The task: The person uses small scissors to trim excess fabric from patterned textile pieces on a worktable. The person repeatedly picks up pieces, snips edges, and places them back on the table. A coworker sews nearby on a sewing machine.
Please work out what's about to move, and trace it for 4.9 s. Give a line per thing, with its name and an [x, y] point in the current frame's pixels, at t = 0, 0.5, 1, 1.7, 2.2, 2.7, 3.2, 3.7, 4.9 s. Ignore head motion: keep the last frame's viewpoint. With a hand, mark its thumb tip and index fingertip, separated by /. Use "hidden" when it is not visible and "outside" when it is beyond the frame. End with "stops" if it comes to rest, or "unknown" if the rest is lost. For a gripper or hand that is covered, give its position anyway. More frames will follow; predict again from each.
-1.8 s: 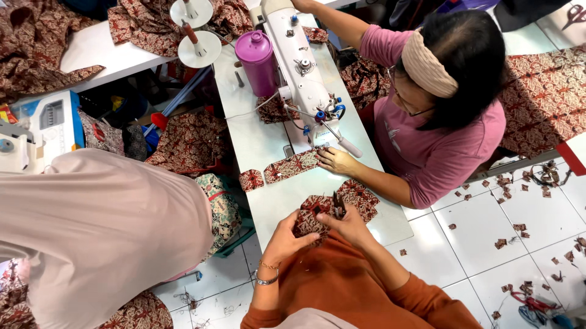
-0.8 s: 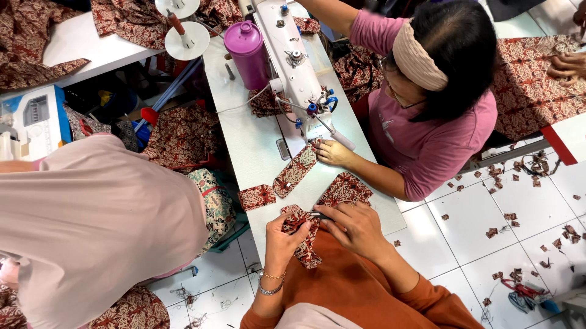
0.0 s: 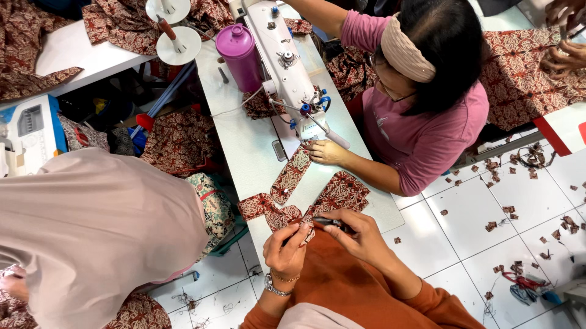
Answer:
small black thread snips: [330, 222] [332, 226] [336, 146] [307, 212] [319, 210] [316, 207] [307, 211] [304, 210] [373, 185]
red batik fabric cuff piece: [293, 221] [298, 223] [278, 204] [262, 208] [264, 211] [301, 229] [303, 234] [306, 235] [326, 197]
left hand: [304, 228]/[304, 224] [307, 232]/[307, 229] [288, 209]/[291, 205] [288, 217]/[270, 200] [289, 220]/[273, 203] [298, 220]/[295, 211] [297, 216]/[297, 211] [295, 215]/[296, 210] [285, 216]/[271, 206]
right hand: [326, 229]/[323, 215] [328, 230]/[325, 218] [328, 162]/[336, 140] [308, 218]/[310, 208] [311, 218]/[308, 204] [302, 212]/[302, 207] [312, 219]/[304, 201] [309, 217]/[304, 203] [356, 177]/[358, 176]

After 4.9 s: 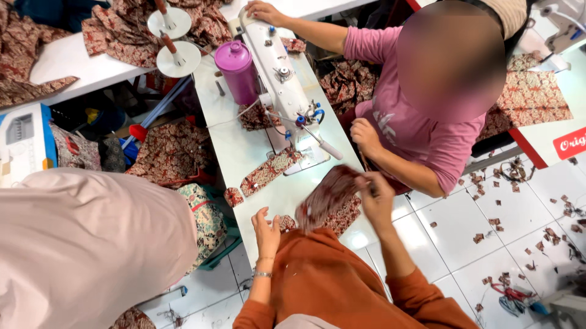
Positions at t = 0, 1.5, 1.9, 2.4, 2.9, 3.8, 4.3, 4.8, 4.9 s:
small black thread snips: [372, 186] [295, 210] [307, 175] [292, 202] [289, 207] [324, 192] [305, 208] [301, 212] [301, 213]
red batik fabric cuff piece: [327, 196] [329, 231] stops
red batik fabric cuff piece: [286, 223] [268, 206] [291, 178] [276, 185] [276, 191] [298, 220] [293, 217] stops
left hand: [282, 215]/[268, 205] [257, 175]/[251, 165] [293, 206]/[299, 208] [276, 192]/[281, 194] [276, 196]/[280, 197] [300, 205]/[279, 189] [292, 207]/[290, 209] [296, 214]/[292, 221] [295, 213]/[291, 220]
right hand: [356, 178]/[358, 177] [278, 221]/[278, 218] [292, 178]/[299, 162] [291, 207]/[300, 194] [288, 213]/[298, 194] [308, 197]/[308, 195] [313, 214]/[304, 195] [309, 217]/[302, 204] [309, 217]/[301, 203]

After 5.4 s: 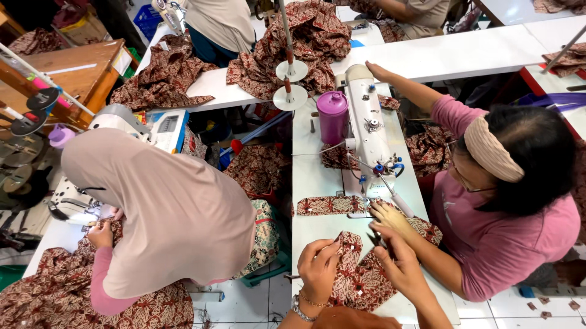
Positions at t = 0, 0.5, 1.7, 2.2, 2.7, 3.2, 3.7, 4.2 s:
small black thread snips: [377, 240] [359, 263] [405, 234] [395, 237] [368, 245] [368, 254] [370, 252] [361, 252]
red batik fabric cuff piece: [342, 274] [353, 265] [383, 244] [331, 223] [328, 233] [341, 236] [334, 237] [331, 240]
left hand: [337, 246]/[336, 242] [340, 261]/[342, 258] [368, 272]/[364, 261] [328, 241]/[328, 236] [337, 246]/[330, 235] [343, 253]/[340, 242] [339, 252]/[331, 238] [338, 256]/[324, 236]
right hand: [374, 246]/[372, 225] [362, 271]/[356, 250] [382, 230]/[385, 227] [372, 239]/[372, 231] [367, 253]/[365, 229] [366, 257]/[362, 244] [366, 258]/[366, 238] [365, 262]/[361, 244]

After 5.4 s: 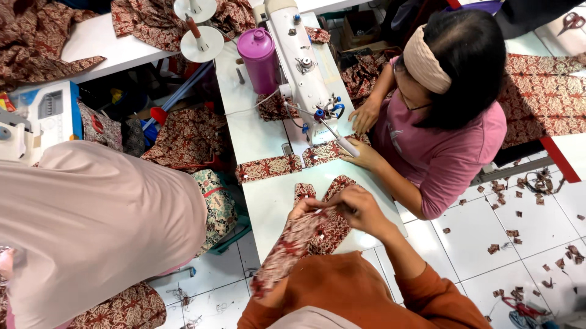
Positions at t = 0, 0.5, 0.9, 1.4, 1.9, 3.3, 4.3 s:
small black thread snips: [346, 207] [350, 191] [347, 178] [300, 220] [294, 226] [319, 202] [314, 223]
red batik fabric cuff piece: [291, 247] [320, 216] [323, 212] stops
red batik fabric cuff piece: [304, 194] [276, 222] [264, 215] [261, 188] [265, 196] [300, 230] [258, 238]
left hand: [321, 217]/[317, 208] [293, 239]/[283, 235] [282, 220]/[276, 226] [285, 196]/[281, 195] [278, 194]/[276, 195] [299, 215]/[297, 210] [302, 233]/[302, 229]
right hand: [338, 210]/[330, 203] [352, 194]/[344, 187] [351, 187]/[341, 177] [302, 224]/[302, 218] [296, 230]/[298, 223] [322, 222]/[319, 184] [326, 233]/[313, 214]

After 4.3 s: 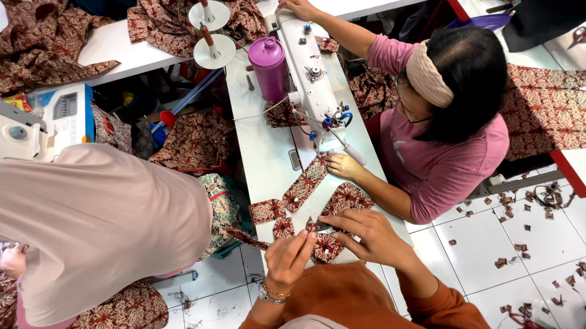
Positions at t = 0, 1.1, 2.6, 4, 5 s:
small black thread snips: [323, 227] [346, 182] [333, 249] [353, 250] [323, 232]
red batik fabric cuff piece: [275, 243] [277, 205] [233, 278] [236, 251] [329, 214]
red batik fabric cuff piece: [284, 228] [284, 228] [284, 228] [284, 228] [271, 202]
left hand: [311, 237]/[311, 233] [291, 208]/[288, 196] [262, 282]/[263, 288] [264, 246]/[267, 263] [278, 202]/[273, 198]
right hand: [335, 238]/[323, 218] [334, 184]/[331, 171] [330, 255]/[326, 240] [333, 265]/[333, 233] [319, 237]/[316, 227]

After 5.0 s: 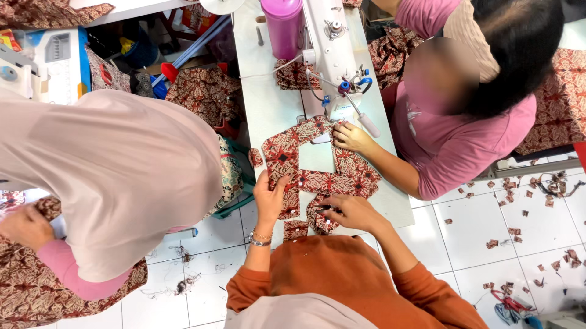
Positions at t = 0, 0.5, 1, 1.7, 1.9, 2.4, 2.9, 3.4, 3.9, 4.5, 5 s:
small black thread snips: [330, 209] [302, 218] [304, 221] [351, 191] [345, 192] [340, 197] [342, 202] [366, 197] [343, 207] [355, 205] [357, 142]
red batik fabric cuff piece: [285, 178] [288, 177] [288, 177] [313, 201] [314, 212] [315, 219] [317, 224] [300, 212] [304, 216] [320, 216] [319, 176]
left hand: [286, 176]/[281, 171] [293, 172]/[285, 171] [292, 172]/[284, 173] [311, 203]/[312, 198] [312, 214]/[314, 207] [314, 216]/[318, 214] [313, 217]/[319, 218] [296, 222]/[309, 199] [296, 227]/[314, 208] [318, 217]/[314, 196] [328, 217]/[328, 202]
right hand: [326, 214]/[322, 203] [301, 220]/[303, 215] [304, 223]/[305, 217] [352, 197]/[347, 176] [349, 200]/[340, 180] [346, 203]/[340, 189] [349, 207]/[342, 192] [361, 203]/[360, 181] [348, 215]/[342, 196] [344, 229]/[341, 194] [329, 151]/[330, 140]

